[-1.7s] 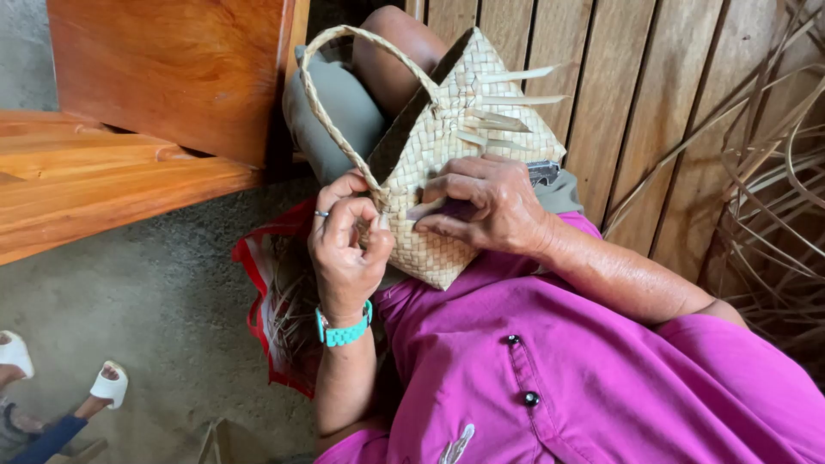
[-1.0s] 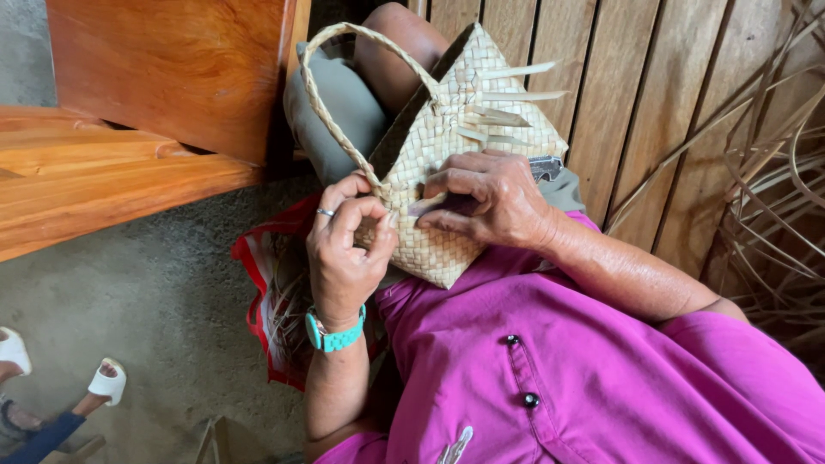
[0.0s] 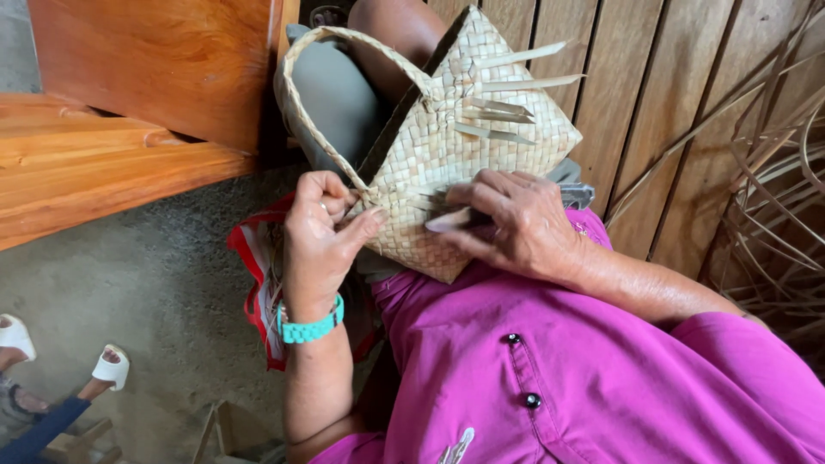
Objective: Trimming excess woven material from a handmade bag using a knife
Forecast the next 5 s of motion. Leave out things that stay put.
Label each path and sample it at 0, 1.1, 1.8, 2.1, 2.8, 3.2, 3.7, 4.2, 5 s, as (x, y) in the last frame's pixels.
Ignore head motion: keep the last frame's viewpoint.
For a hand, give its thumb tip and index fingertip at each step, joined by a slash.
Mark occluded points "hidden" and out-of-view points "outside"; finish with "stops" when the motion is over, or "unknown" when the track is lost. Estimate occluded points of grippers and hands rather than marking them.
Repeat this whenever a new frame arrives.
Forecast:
woven straw bag: (464, 135) (422, 108) (430, 98) (427, 103) (437, 99) stops
folding knife: (462, 218) (446, 231) (442, 218) (454, 209) (453, 201) (441, 197) (437, 195) (435, 182) (430, 167)
left hand: (386, 210)/(348, 194) (399, 223)/(382, 234) (395, 210)/(395, 214) (421, 221)/(371, 199) (413, 226)/(383, 203) (411, 217)/(378, 201) (406, 209)/(371, 189) (372, 191)/(375, 201) (377, 200)/(340, 177)
right hand: (441, 234)/(451, 205) (402, 226)/(408, 217) (408, 230)/(430, 200) (416, 217)/(415, 194) (414, 221)/(425, 199) (407, 217)/(414, 201) (406, 211)/(415, 198) (416, 191)/(421, 180) (415, 183)/(419, 176)

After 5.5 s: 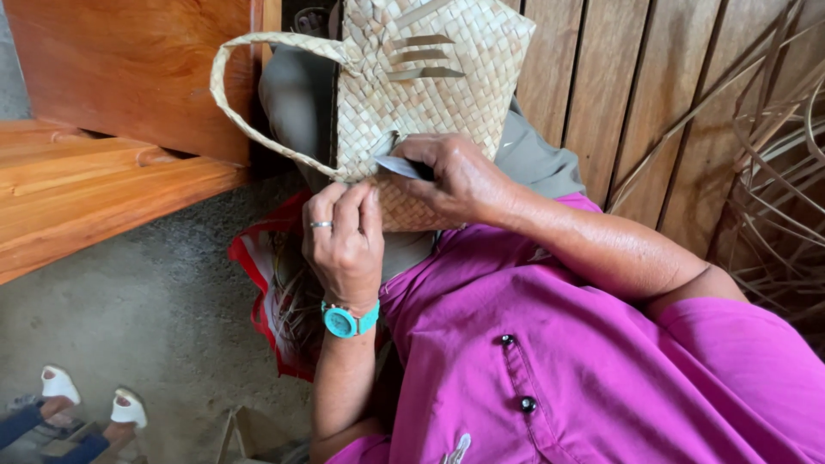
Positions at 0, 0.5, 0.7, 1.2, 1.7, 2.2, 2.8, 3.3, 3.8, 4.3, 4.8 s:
folding knife: (407, 168) (400, 172) (400, 170) (397, 173) (394, 174) (391, 172) (394, 168) (393, 171) (395, 169) (399, 182) (388, 176)
left hand: (371, 185)/(366, 183) (351, 191)/(355, 189) (340, 187)/(352, 183) (362, 185)/(359, 182) (343, 189)/(348, 185) (360, 188)/(358, 189) (362, 193)/(358, 189) (365, 204)/(357, 203) (373, 198)/(365, 197) (369, 198)/(363, 195) (370, 189)/(366, 188)
right hand: (395, 182)/(394, 171) (391, 188)/(390, 171) (395, 186)/(397, 172) (387, 189)/(392, 175) (393, 189)/(399, 178) (394, 190)/(397, 179) (389, 181)/(386, 173) (395, 186)/(386, 174) (400, 186)/(388, 169) (384, 202)/(362, 181) (387, 186)/(363, 168)

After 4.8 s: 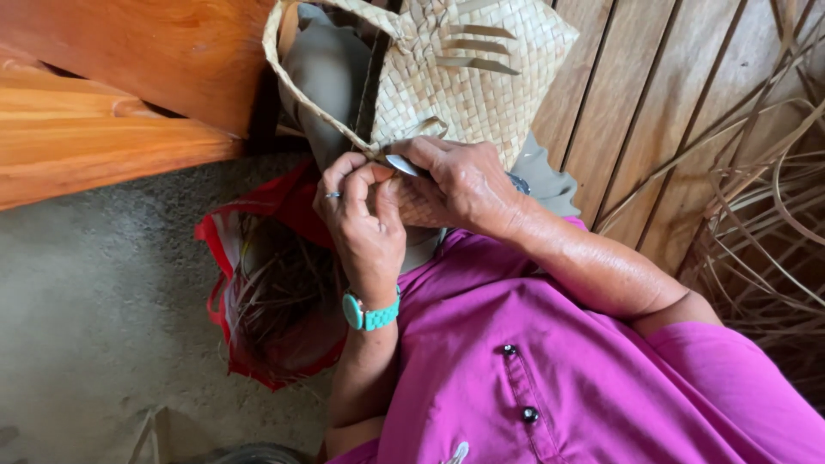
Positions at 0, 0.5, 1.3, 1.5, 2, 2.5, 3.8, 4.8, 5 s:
woven straw bag: (454, 95) (460, 93) (360, 74) (363, 72) stops
folding knife: (410, 166) (411, 154) (462, 193) (456, 183) (451, 177) (439, 189) (435, 171) (421, 153) (420, 152)
left hand: (392, 175)/(386, 174) (396, 169)/(389, 169) (385, 205)/(387, 186) (387, 203)/(385, 184) (380, 196)/(370, 184) (380, 199)/(373, 195) (372, 185)/(357, 182) (391, 193)/(355, 180) (377, 181)/(360, 180)
right hand: (407, 176)/(386, 153) (400, 164)/(386, 142) (406, 203)/(416, 190) (410, 187)/(409, 184) (400, 192)/(396, 183) (399, 196)/(394, 181) (391, 166)/(391, 148) (396, 162)/(400, 148) (400, 164)/(403, 148)

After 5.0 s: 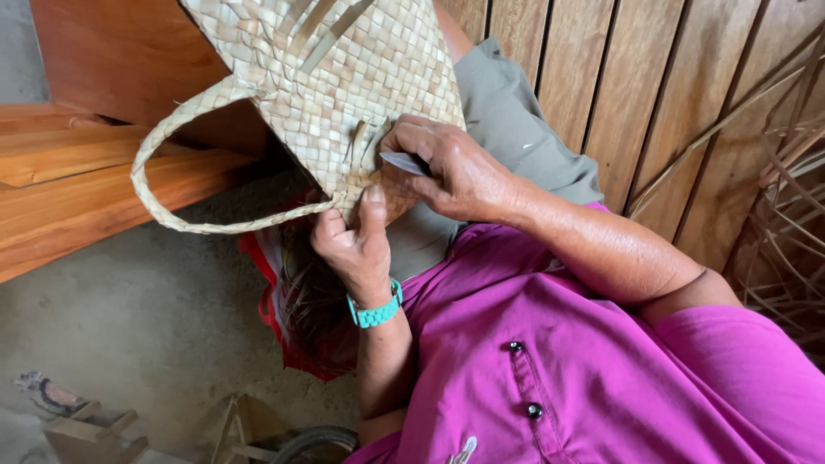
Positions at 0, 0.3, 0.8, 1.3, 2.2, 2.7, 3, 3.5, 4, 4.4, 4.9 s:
woven straw bag: (351, 88) (351, 89) (354, 93) (355, 95) (367, 104) (364, 101) (363, 99) (357, 97) (351, 96) stops
folding knife: (409, 164) (410, 157) (403, 155) (403, 151) (421, 197) (425, 201) (424, 201) (425, 201) (438, 200) (432, 198) (460, 218)
left hand: (379, 191)/(364, 190) (348, 200)/(360, 207) (357, 193)/(367, 200) (365, 197)/(359, 198) (363, 217)/(373, 216) (375, 224)/(377, 211) (376, 223)/(376, 207) (382, 230)/(388, 216) (391, 237)/(402, 229) (381, 229)/(387, 220) (386, 223)/(395, 216)
right hand: (389, 178)/(391, 162) (391, 172)/(386, 162) (373, 171)/(378, 164) (378, 167)/(378, 161) (399, 220)/(424, 194) (402, 222)/(422, 197) (402, 223)/(422, 198) (403, 221)/(426, 197) (406, 212)/(432, 199) (399, 213)/(416, 197) (405, 228)/(422, 207)

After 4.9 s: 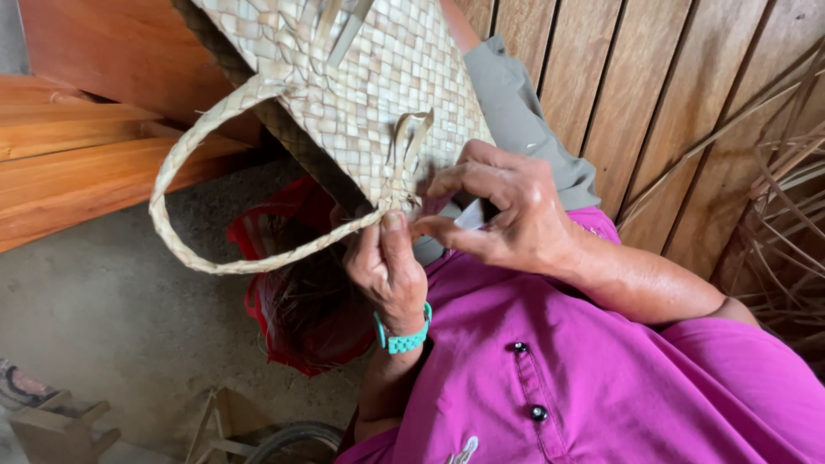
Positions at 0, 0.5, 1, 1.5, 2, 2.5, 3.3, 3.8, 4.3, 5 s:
woven straw bag: (361, 85) (371, 88) (365, 88) (366, 83) (384, 94) (433, 105) (419, 118) (434, 137) (425, 133) (432, 141)
folding knife: (472, 215) (473, 177) (473, 181) (466, 203) (468, 231) (420, 258) (395, 246) (433, 203) (413, 215) (492, 228)
left hand: (390, 218)/(399, 210) (397, 221)/(400, 209) (391, 214)/(390, 205) (389, 210)/(389, 205) (365, 207)/(370, 203) (390, 208)/(393, 214) (378, 215)/(379, 217) (405, 202)/(371, 173) (411, 190)/(353, 156) (385, 213)/(348, 173)
right hand: (415, 223)/(432, 202) (427, 197)/(425, 199) (423, 204)/(418, 201) (415, 208)/(419, 199) (433, 206)/(412, 200) (398, 261)/(393, 239) (377, 262)/(375, 222) (434, 213)/(407, 202) (408, 222)/(391, 208) (468, 229)/(455, 210)

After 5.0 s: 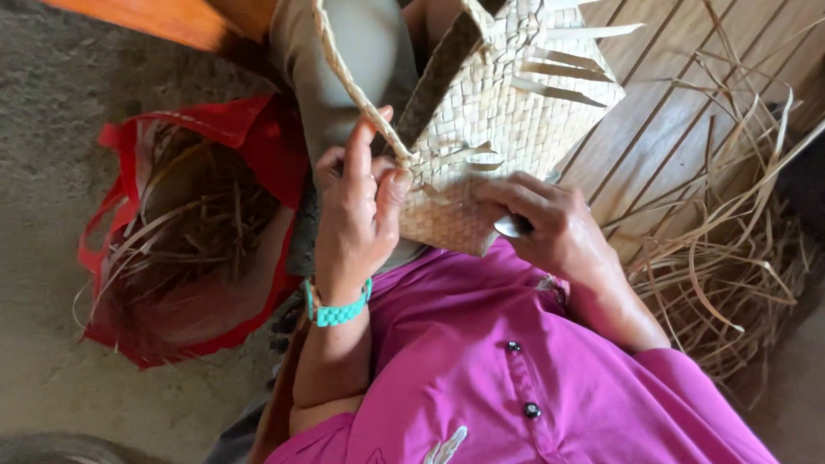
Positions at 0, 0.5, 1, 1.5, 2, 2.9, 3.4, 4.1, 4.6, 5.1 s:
woven straw bag: (496, 119) (503, 110) (506, 111) (511, 112) (518, 112) (526, 106) (529, 106) (527, 113) stops
folding knife: (513, 226) (464, 220) (486, 209) (495, 192) (513, 192) (595, 125) (601, 129) (598, 148) (591, 147) (588, 147)
left hand: (407, 173)/(386, 111) (413, 171)/(379, 102) (420, 184)/(365, 170) (422, 176)/(426, 178) (427, 178)/(428, 191) (439, 181)/(424, 185) (458, 199)/(458, 187) (449, 179)/(446, 169) (431, 185)/(421, 187) (421, 188)/(418, 192)
right hand: (486, 220)/(478, 197) (447, 213)/(435, 196) (481, 216)/(451, 180) (487, 206)/(488, 170) (469, 183)/(486, 172) (463, 183)/(484, 167) (472, 185)/(454, 171) (473, 169)/(463, 158) (466, 183)/(477, 168) (465, 186)/(481, 168)

